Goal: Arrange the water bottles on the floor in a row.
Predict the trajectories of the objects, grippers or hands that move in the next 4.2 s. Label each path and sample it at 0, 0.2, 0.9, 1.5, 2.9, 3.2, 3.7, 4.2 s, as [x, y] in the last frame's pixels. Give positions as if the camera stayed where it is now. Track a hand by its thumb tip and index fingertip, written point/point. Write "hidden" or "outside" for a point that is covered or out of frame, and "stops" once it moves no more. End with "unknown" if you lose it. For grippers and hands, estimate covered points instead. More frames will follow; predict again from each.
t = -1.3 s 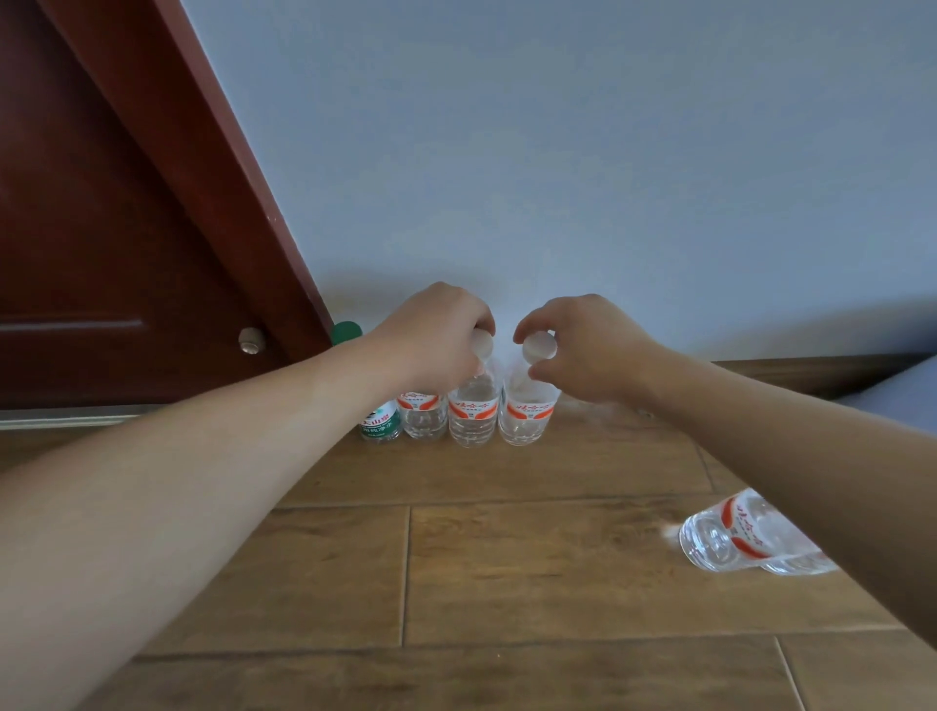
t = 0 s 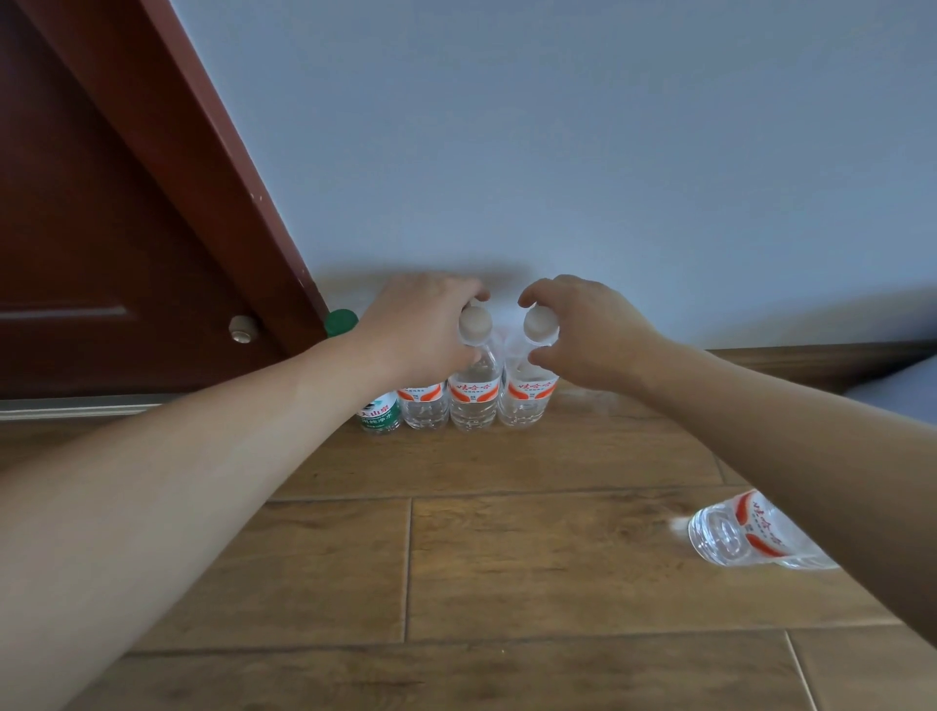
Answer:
clear water bottle with white cap and red label: [474, 381] [502, 391] stops
clear water bottle with white cap and red label: [529, 380] [565, 391] stops
clear water bottle with white cap and red label: [747, 529] [747, 529] [747, 529] [747, 529] [601, 489] [568, 503] [571, 506] [576, 500]
clear water bottle with white cap and red label: [808, 560] [808, 560] [808, 560] [808, 560] [704, 517] [681, 519] stops
left hand: [480, 345]/[483, 296] [488, 348]/[484, 284] [641, 399]/[641, 288] [904, 549]/[911, 457] [654, 479]/[675, 451] [636, 495]/[625, 473] [639, 510]/[636, 481] [623, 506]/[633, 469]
right hand: [536, 350]/[522, 300] [536, 353]/[530, 287] [689, 402]/[672, 308] outside/[933, 447] [739, 482]/[769, 479] [706, 482]/[751, 487] [686, 486]/[686, 461] [715, 506]/[680, 472]

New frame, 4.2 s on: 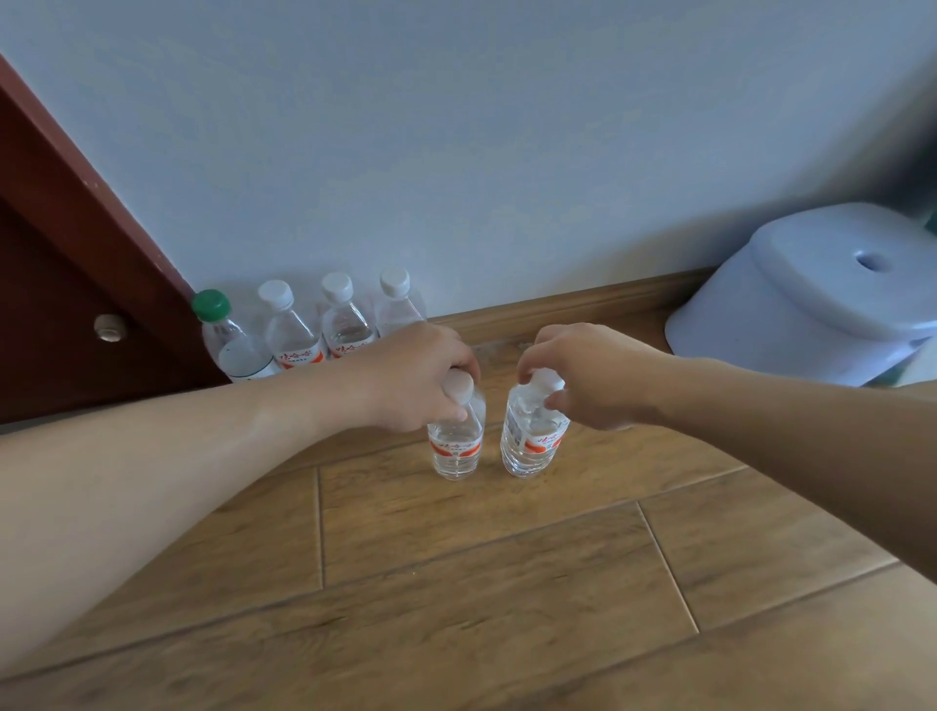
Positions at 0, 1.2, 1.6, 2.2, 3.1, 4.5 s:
clear water bottle with white cap and red label: [457, 430] [467, 361] [458, 330] [452, 321] stops
clear water bottle with white cap and red label: [534, 427] [515, 351] [504, 326] [495, 310] stops
left hand: [469, 407]/[477, 380] [475, 325]/[471, 310] [468, 296]/[463, 278] [458, 288]/[453, 275] [457, 284]/[454, 259] [467, 290]/[459, 243]
right hand: [538, 394]/[513, 375] [519, 306]/[502, 290] [507, 284]/[494, 264] [498, 274]/[489, 250] [500, 269]/[485, 250] [502, 276]/[493, 227]

